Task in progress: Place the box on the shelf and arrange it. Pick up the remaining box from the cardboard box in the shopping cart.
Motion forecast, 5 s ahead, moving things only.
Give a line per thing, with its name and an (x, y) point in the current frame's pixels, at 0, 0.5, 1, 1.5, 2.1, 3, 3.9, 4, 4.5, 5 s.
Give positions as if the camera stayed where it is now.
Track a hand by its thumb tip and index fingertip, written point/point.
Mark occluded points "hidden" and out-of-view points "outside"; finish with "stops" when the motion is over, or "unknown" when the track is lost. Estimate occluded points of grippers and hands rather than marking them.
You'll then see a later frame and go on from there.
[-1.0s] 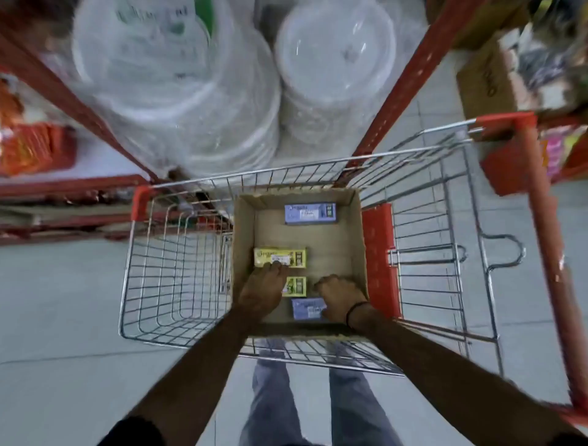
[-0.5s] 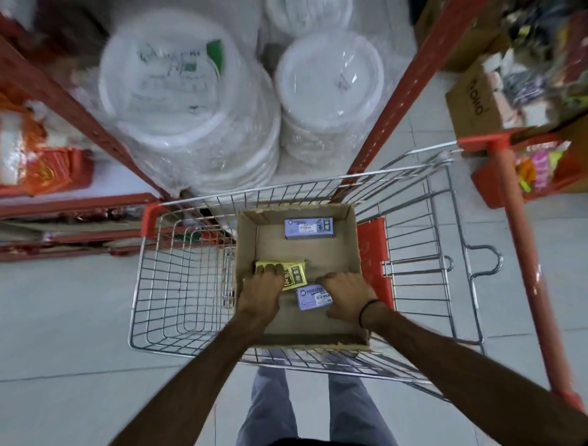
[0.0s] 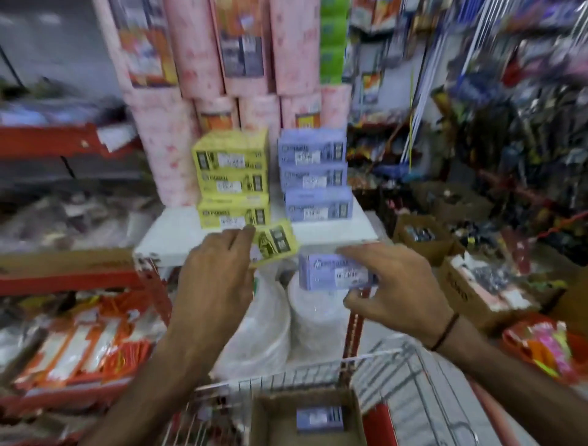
small yellow box: (268, 245) (235, 190) (231, 189) stops
small blue box: (334, 272) (309, 187) (302, 184) (313, 187) stops
small yellow box: outside outside outside outside outside (277, 327) (231, 163) (230, 161) stops
small blue box: (320, 418) (320, 418) (320, 418) (320, 418) (309, 413) (319, 280) (306, 163) (306, 162) (319, 159) (319, 159)
left hand: (240, 276)/(246, 232) (222, 217)/(232, 183) (227, 205)/(233, 177) (249, 261)/(247, 233) outside (235, 359)/(259, 323) (225, 179)/(231, 149) (228, 180)/(231, 150) (230, 184)/(218, 147) (235, 193)/(210, 151)
right hand: (354, 291)/(342, 251) (320, 202)/(314, 174) (315, 203)/(313, 179) (311, 244)/(313, 230) (322, 428)/(314, 401) (331, 296)/(328, 262) (317, 174)/(312, 151) (316, 172)/(311, 150) (273, 181)/(277, 134) (263, 188)/(261, 141)

